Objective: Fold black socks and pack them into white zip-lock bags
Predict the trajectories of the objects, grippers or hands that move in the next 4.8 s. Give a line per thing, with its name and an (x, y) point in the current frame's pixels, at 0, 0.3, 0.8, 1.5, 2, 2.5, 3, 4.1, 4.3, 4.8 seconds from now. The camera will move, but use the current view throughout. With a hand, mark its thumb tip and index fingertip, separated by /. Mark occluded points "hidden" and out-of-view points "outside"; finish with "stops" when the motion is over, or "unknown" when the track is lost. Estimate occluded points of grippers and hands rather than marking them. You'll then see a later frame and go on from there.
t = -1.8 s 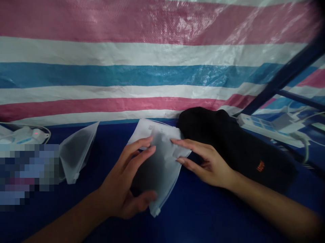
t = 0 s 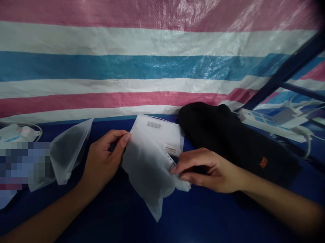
frosted zip-lock bag: (150, 172) (143, 168) (149, 173) (152, 157) (152, 155) (156, 158) (155, 139) (153, 163) (154, 162) (176, 171)
pair of black socks: (145, 174) (139, 173) (142, 169) (150, 163) (149, 161) (151, 165) hidden (150, 165) (152, 166) (173, 177)
left hand: (131, 135)/(129, 136) (127, 130)/(125, 132) (148, 174)/(152, 155) (153, 187)/(168, 188) (158, 185)/(165, 188) (151, 178)/(161, 184) (124, 147)/(125, 148) (149, 169)/(147, 139) (149, 167)/(149, 141) (151, 180)/(162, 171)
right hand: (184, 181)/(171, 172) (185, 199)/(173, 196) (179, 197)/(172, 193) (179, 196)/(174, 191) (173, 192)/(172, 192) (177, 170)/(173, 168) (188, 140)/(189, 139) (180, 174)/(168, 171) (175, 171)/(166, 161) (179, 172)/(170, 161)

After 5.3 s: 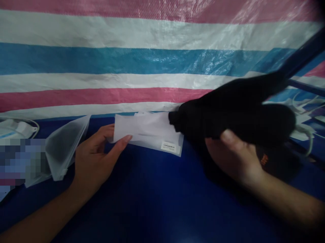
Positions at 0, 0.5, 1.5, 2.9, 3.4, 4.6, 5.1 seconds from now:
frosted zip-lock bag: (143, 128) (140, 125) (145, 134) (145, 137) (147, 135) (150, 131) (152, 131)
pair of black socks: (231, 115) (196, 125) (188, 135) (190, 130) (190, 127) (189, 127) (194, 131)
left hand: (129, 136)/(126, 137) (124, 130)/(118, 128) (126, 131)/(123, 126) (128, 138)/(124, 123) (132, 138)/(129, 124) (132, 134)/(134, 125) (136, 140)/(140, 133)
right hand: (220, 131)/(200, 120) (208, 130)/(198, 131) (193, 142)/(192, 134) (195, 133)/(193, 130) (196, 132)/(196, 129) (193, 128)/(190, 125) (190, 130)/(191, 125)

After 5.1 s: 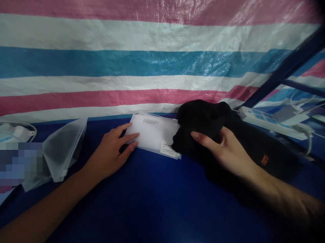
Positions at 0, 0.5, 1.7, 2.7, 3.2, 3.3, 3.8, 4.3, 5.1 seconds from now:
frosted zip-lock bag: (151, 134) (143, 143) (153, 130) (153, 130) (153, 130) (153, 130) (153, 130) (153, 130) hidden
pair of black socks: (194, 133) (180, 140) (164, 149) (168, 146) (160, 162) (156, 163) (152, 165) (156, 163) (169, 154)
stack of white zip-lock bags: (153, 138) (145, 147) (154, 130) (154, 130) (154, 130) (154, 130) (154, 130) (154, 130) hidden
left hand: (136, 143)/(139, 136) (130, 144)/(126, 143) (150, 164)/(155, 140) (127, 135)/(115, 132) (103, 120)/(96, 111) unknown
right hand: (190, 132)/(190, 127) (184, 142)/(178, 138) (182, 145)/(176, 144) (205, 115)/(174, 132) (187, 136)/(169, 136) (181, 158)/(167, 139) (183, 190)/(173, 157) (185, 181)/(176, 177) (188, 132)/(190, 114)

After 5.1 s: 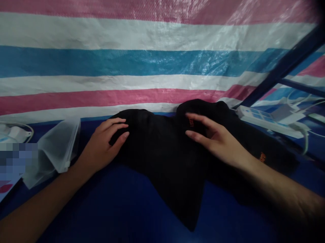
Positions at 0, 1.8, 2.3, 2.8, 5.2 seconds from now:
frosted zip-lock bag: hidden (156, 146) (141, 145) (143, 144) (139, 140)
pair of black socks: (168, 154) (223, 132) stops
stack of white zip-lock bags: hidden (157, 150) (142, 145) (144, 144) (141, 138)
left hand: (128, 133)/(129, 126) (159, 144)/(156, 127) (134, 154)/(133, 137) (139, 162)/(137, 139) unknown
right hand: (187, 132)/(188, 114) (210, 170)/(196, 142) (155, 173)/(150, 149) (157, 168)/(153, 143) (164, 158)/(150, 146)

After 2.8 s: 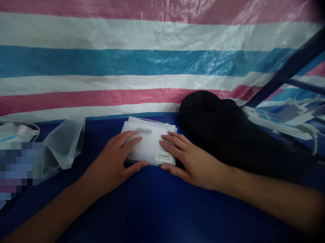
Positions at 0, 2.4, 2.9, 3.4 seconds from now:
frosted zip-lock bag with black socks: (63, 146) hidden (96, 127) hidden
stack of white zip-lock bags: (150, 143) (146, 138) stops
right hand: (163, 167)/(158, 143) (169, 158)/(155, 146) stops

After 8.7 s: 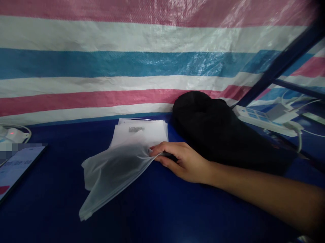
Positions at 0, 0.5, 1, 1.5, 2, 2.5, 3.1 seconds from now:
frosted zip-lock bag with black socks: (114, 174) (115, 173) (131, 173) (151, 175) (143, 178) (147, 178) (159, 190)
right hand: (157, 160)/(150, 158) (158, 158)/(150, 156) (160, 145)/(156, 146) (160, 136)/(155, 135) (153, 153)/(157, 148) (157, 145)/(155, 135) (157, 152)/(150, 144)

